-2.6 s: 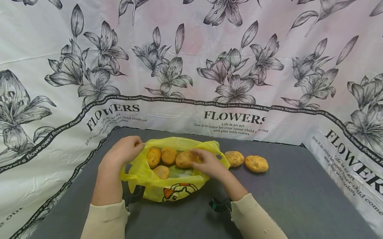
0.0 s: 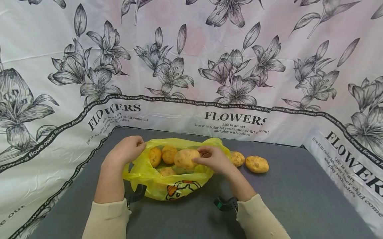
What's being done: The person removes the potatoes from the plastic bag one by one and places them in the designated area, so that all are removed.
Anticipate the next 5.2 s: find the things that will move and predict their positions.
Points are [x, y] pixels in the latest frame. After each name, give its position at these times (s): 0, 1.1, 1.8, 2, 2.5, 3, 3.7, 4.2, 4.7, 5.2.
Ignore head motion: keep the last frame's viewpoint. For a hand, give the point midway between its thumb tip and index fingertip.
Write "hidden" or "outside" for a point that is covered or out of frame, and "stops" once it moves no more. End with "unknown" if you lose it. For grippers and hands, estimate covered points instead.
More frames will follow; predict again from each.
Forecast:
yellow potato: [187, 159] [208, 155] [221, 158] [226, 161] [236, 163] [240, 162] [239, 171] [235, 174] stops
right hand: [197, 155] [219, 151] [233, 156] [237, 158] [246, 161] [252, 161] [248, 167] [244, 170] stops

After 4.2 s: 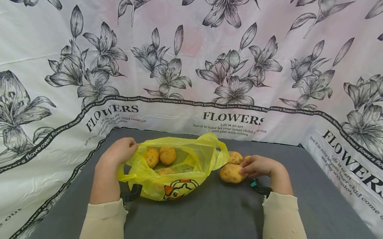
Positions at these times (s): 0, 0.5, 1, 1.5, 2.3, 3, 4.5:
right hand: [242, 170] [241, 170] [241, 169] [242, 169] [243, 164] [236, 150] [188, 160]

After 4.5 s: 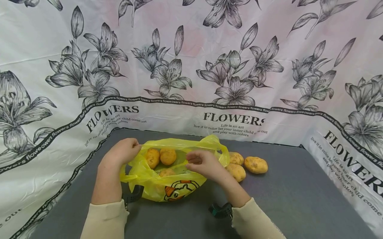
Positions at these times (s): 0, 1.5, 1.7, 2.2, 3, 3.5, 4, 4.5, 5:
yellow potato: [166, 174] [168, 177] [170, 178] [171, 180] [172, 180] [178, 171] [187, 167] [202, 169] [217, 166]
right hand: [189, 161] [175, 175] [176, 176] [176, 180] [178, 178] [187, 167] [198, 163] [215, 167] [230, 165]

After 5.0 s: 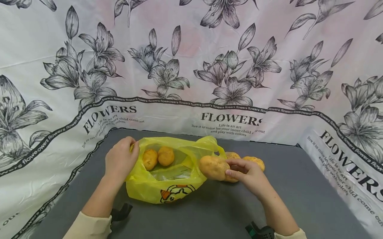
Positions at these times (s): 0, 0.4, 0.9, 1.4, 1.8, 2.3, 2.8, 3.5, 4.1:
yellow potato: [214, 167] [221, 167] [236, 166] [252, 168] [257, 172] [258, 176] [256, 178] [256, 181] [256, 181]
right hand: [227, 166] [235, 165] [251, 164] [266, 166] [270, 170] [270, 173] [267, 175] [270, 173] [269, 162]

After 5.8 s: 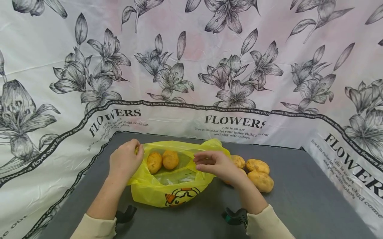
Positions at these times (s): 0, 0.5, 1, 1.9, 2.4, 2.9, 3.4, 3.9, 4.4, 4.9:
right hand: [198, 161] [183, 161] [175, 161] [170, 161] [170, 162] [175, 160] [176, 159] [173, 159] [176, 159] [176, 157]

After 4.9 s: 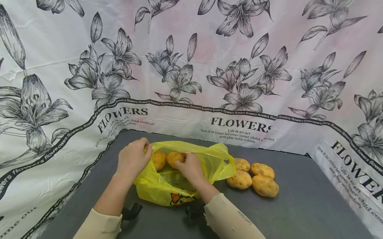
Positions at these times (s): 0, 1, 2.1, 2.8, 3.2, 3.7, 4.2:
yellow potato: [175, 159] [176, 169] [185, 171] [199, 169] [208, 171] [220, 172] [227, 175]
right hand: [182, 157] [185, 162] [197, 165] [211, 167] [221, 167] [233, 168] [241, 170]

